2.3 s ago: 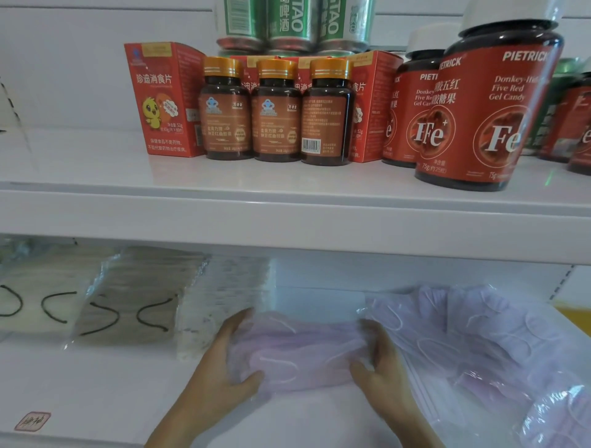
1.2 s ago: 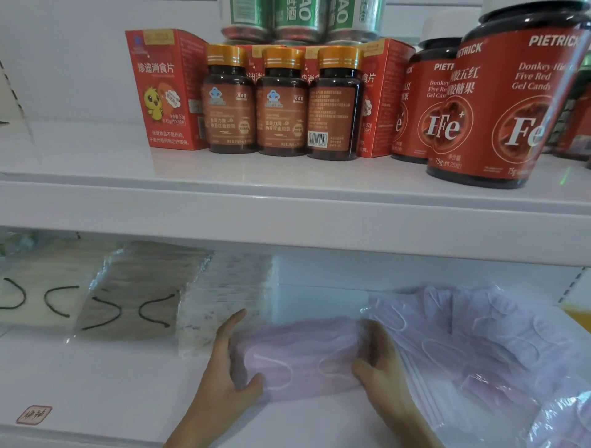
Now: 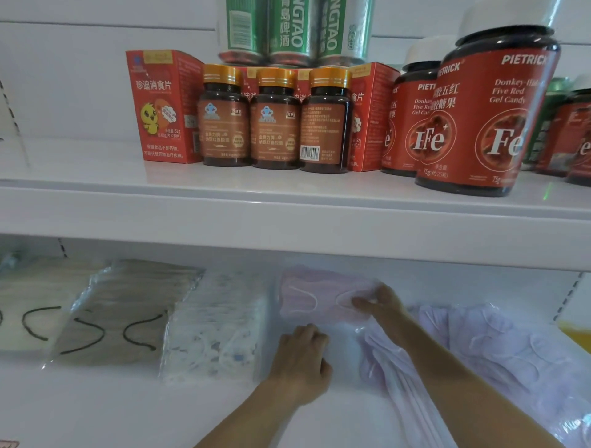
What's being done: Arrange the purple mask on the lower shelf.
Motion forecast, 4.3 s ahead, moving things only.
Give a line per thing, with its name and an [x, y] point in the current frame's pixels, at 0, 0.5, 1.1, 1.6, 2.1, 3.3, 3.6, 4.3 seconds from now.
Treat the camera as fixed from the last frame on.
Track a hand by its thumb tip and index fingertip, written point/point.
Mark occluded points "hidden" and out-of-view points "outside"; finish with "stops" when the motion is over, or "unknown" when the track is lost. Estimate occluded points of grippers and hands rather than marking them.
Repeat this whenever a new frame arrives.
bunch of packaged purple masks: hidden hidden hidden hidden hidden [497, 379] [476, 373] [396, 344]
bunch of packaged purple masks: hidden hidden hidden hidden hidden hidden [565, 434] [528, 376]
left hand: [320, 360]/[323, 347] [315, 341]/[314, 326] [313, 343]/[316, 332] [312, 348]/[312, 331] [395, 382]/[384, 376] [505, 356]/[474, 347] [481, 357]/[461, 346] [400, 339]/[386, 328]
right hand: [354, 306]/[358, 298] [342, 299]/[363, 286] [339, 306]/[356, 296] [421, 376]/[422, 346] [451, 419]/[440, 391] [539, 395]/[509, 355] [554, 372]/[533, 349] [504, 379]/[493, 384]

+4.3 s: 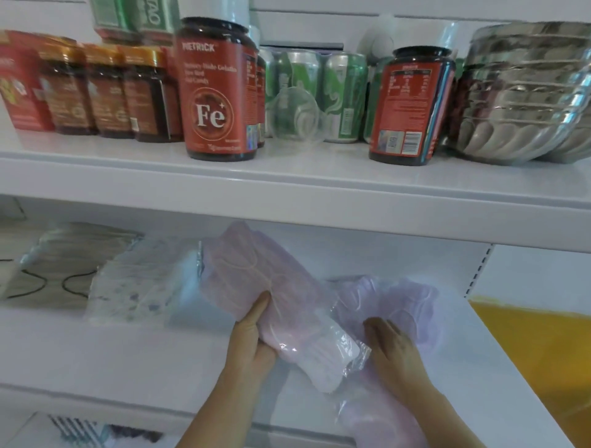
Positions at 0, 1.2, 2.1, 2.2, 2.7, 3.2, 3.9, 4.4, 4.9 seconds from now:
bunch of packaged purple masks: [277, 300] [219, 302] [223, 334] [221, 329] [221, 336] [229, 333] [237, 323] [257, 288] [243, 273]
bunch of packaged purple masks: [388, 333] [377, 347] stops
left hand: [273, 295]/[277, 288] [164, 315]/[174, 291] [185, 349]/[176, 285] [183, 337]/[177, 282] [173, 348]/[183, 308] [176, 344]/[194, 312] [190, 328]/[192, 304] [208, 333]/[225, 317] [231, 313]/[235, 304]
right hand: [372, 335]/[366, 340] [255, 325]/[266, 305] [240, 342]/[258, 325] [238, 345]/[243, 317] [247, 354]/[268, 317] [256, 351]/[279, 333] [279, 334]/[277, 319] [281, 291]/[290, 289] [266, 281]/[293, 264]

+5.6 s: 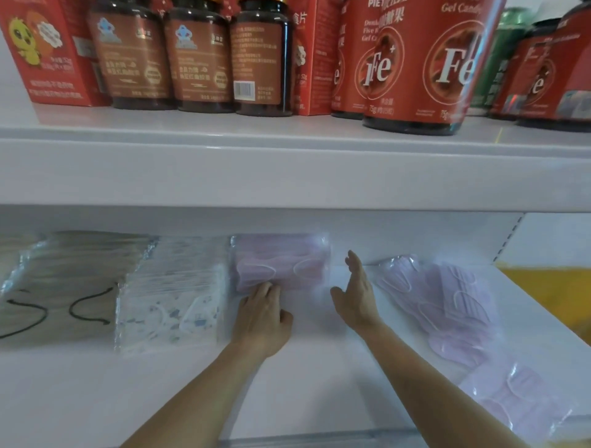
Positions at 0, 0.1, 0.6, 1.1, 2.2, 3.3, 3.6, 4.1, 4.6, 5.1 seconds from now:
bunch of packaged purple masks: [459, 325] [459, 325] [459, 325] [492, 331] [472, 336] [478, 313] [468, 330] [474, 331] [463, 334] [457, 332]
left hand: [281, 313]/[278, 305] [282, 313]/[278, 308] [401, 324]/[380, 311] [448, 277]/[444, 280] [440, 309]/[408, 284] [431, 308]/[447, 256] [429, 337]/[434, 288] [415, 336]/[424, 293] [414, 343]/[408, 305] [407, 354]/[347, 290]
right hand: [338, 294]/[351, 256] [366, 306]/[370, 265] [482, 308]/[481, 300] [478, 299]/[472, 286] [492, 297]/[489, 304] [473, 328]/[468, 286] [467, 330]/[470, 307] [481, 347]/[470, 282] [465, 338]/[458, 322] [465, 333]/[463, 324]

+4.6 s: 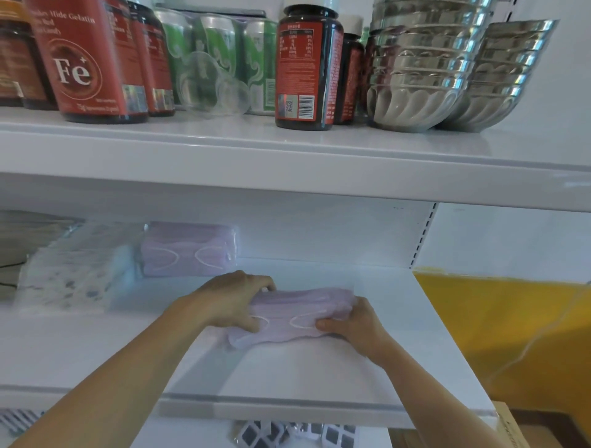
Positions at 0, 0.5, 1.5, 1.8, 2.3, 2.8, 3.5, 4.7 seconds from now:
bunch of packaged purple masks: [291, 317] [281, 314] [276, 309] [274, 310] [246, 304] [193, 274] [167, 266] [168, 268]
left hand: [260, 325]/[273, 292] [232, 330]/[219, 274] [227, 322]/[229, 284] [223, 323]/[226, 290] [202, 308]/[199, 285] [160, 308]/[164, 302] [156, 313]/[154, 307] [151, 312]/[158, 311]
right hand: [320, 327]/[321, 312] [324, 323]/[324, 314] [314, 331]/[323, 288] [310, 330]/[328, 281] [277, 318]/[286, 293] [221, 287]/[231, 273] [219, 246]/[239, 242] [222, 275]/[224, 274]

